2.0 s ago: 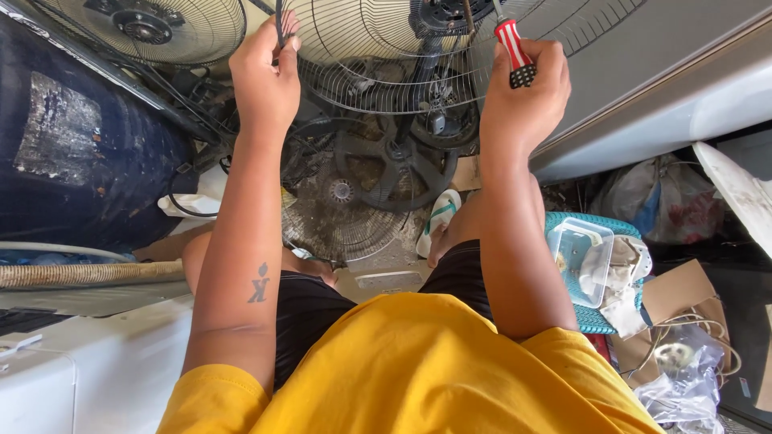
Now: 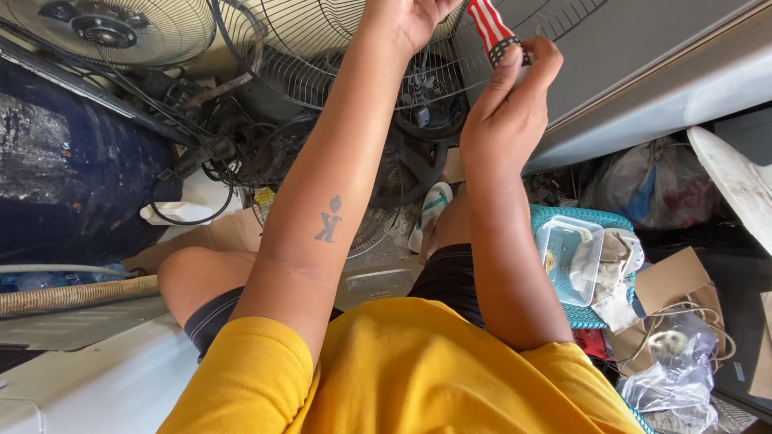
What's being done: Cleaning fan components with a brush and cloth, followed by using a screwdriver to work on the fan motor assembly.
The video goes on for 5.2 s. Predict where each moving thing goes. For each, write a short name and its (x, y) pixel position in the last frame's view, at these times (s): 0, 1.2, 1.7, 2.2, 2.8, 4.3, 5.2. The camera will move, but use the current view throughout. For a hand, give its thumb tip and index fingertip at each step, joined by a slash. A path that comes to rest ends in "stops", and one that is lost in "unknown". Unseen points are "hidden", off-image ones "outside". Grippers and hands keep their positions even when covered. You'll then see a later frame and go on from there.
screwdriver with red stars-and-stripes handle: (490, 27) (480, 25) (462, 47) (465, 51) (460, 63) (452, 59) (521, 136)
left hand: outside outside outside outside outside outside (457, 37)/(459, 38)
right hand: (515, 59)/(525, 46) (485, 71)/(481, 49) (486, 69)/(526, 47) (490, 79)/(508, 63) (493, 92)/(482, 85) (446, 119)/(432, 100) (494, 172)/(518, 143)

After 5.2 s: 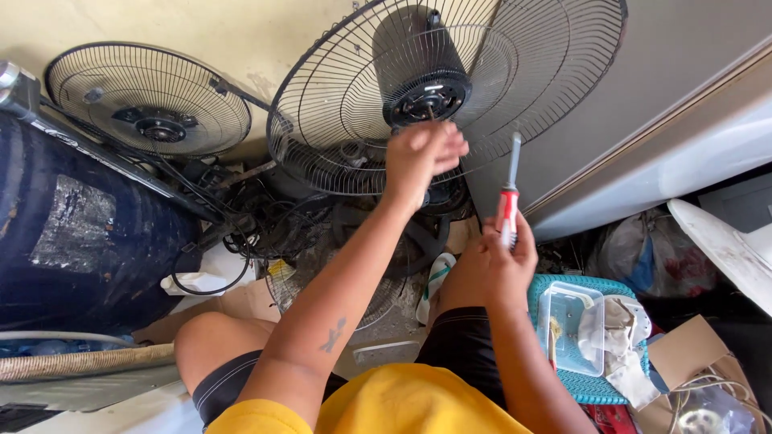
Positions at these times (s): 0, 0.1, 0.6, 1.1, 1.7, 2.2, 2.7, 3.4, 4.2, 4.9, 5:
screwdriver with red stars-and-stripes handle: (509, 203) (521, 223) (535, 269) (561, 290) (562, 306) (561, 310) (628, 297) (674, 303) (505, 246) (414, 171) (413, 171)
black wire fan guard: (444, 84) (444, 84) (444, 84) (444, 84) (435, 101) (436, 102) (428, 106) (405, 136) (408, 125) (420, 115) (420, 115)
left hand: (448, 126)/(451, 126) (477, 184)/(476, 175) (502, 275)/(505, 264) (505, 282)/(508, 258) (300, 180)/(262, 165) (285, 172)/(286, 161) (287, 172)/(287, 162) (283, 170)/(283, 160) stops
right hand: (488, 233)/(507, 208) (509, 231)/(512, 224) (514, 259)/(510, 258) (541, 282)/(537, 287) (556, 320)/(567, 319) (558, 325)/(566, 321) (617, 304)/(632, 308) (659, 304)/(671, 312) (498, 267)/(505, 251) (422, 172)/(408, 173) (421, 172)/(408, 174)

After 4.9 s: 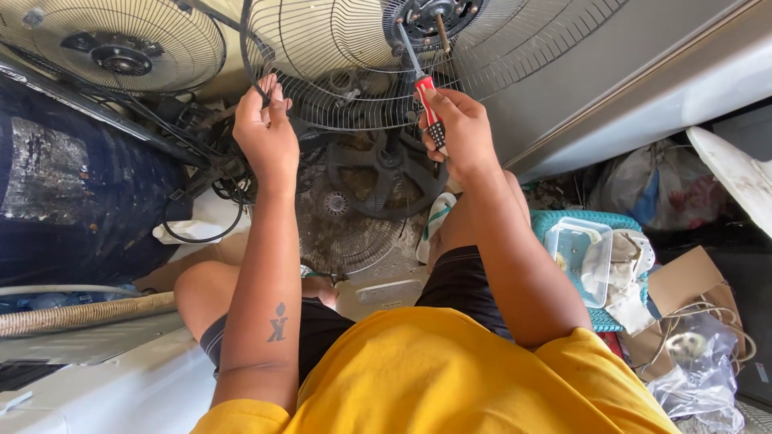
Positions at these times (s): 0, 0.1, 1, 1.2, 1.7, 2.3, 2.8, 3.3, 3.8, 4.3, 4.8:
screwdriver with red stars-and-stripes handle: (426, 92) (425, 91) (423, 92) (422, 88) (418, 88) (420, 90) (417, 90) (419, 96) (411, 94) (417, 92) (418, 89)
black wire fan guard: (432, 24) (432, 24) (435, 20) (434, 21) (441, 13) stops
left hand: (277, 95)/(274, 80) (278, 95)/(274, 80) (277, 94)/(274, 77) (275, 94)/(272, 77) (279, 96)/(276, 81) (277, 93)/(274, 79) (275, 95)/(271, 79) (276, 99)/(273, 83) (308, 109)/(288, 100) (387, 33)/(419, 32) (387, 26)/(414, 25)
right hand: (435, 91)/(419, 96) (434, 92)/(418, 96) (439, 92)/(409, 89) (424, 93)/(420, 95) (431, 93)/(399, 81) (409, 99)/(425, 112) (433, 84)/(397, 97) (434, 100)/(425, 96) (414, 82)/(397, 114) (420, 97)/(428, 116) (414, 101)/(416, 113)

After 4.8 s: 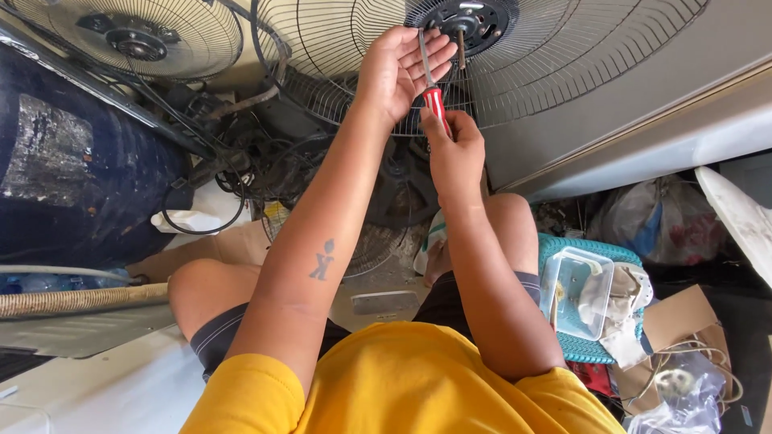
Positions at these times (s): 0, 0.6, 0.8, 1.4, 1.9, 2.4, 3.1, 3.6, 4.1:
screwdriver with red stars-and-stripes handle: (434, 101) (435, 100) (424, 98) (440, 97) (437, 91) (441, 93) (444, 86) stops
right hand: (429, 114)/(430, 125) (437, 110)/(436, 120) (426, 106)/(413, 128) (434, 136)/(444, 115) (419, 123)/(442, 108) (448, 115)/(464, 101) (451, 111)/(479, 91) (447, 110)/(476, 89) (445, 116)/(462, 94)

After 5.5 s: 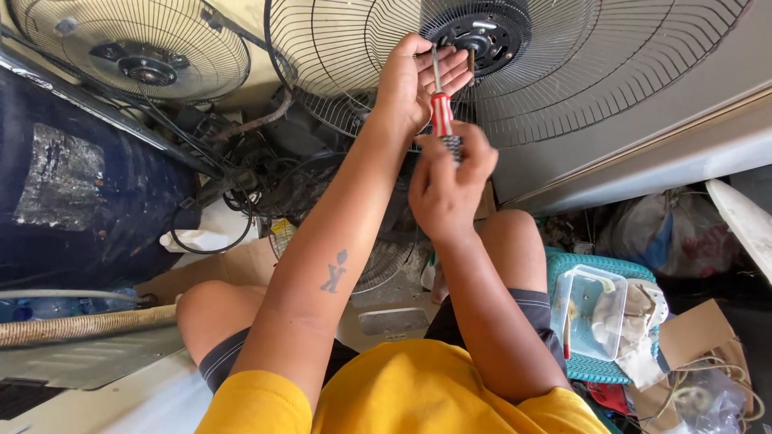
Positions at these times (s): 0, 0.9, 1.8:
right hand: (432, 149)/(421, 137) (444, 140)/(458, 125) (438, 163)/(423, 146)

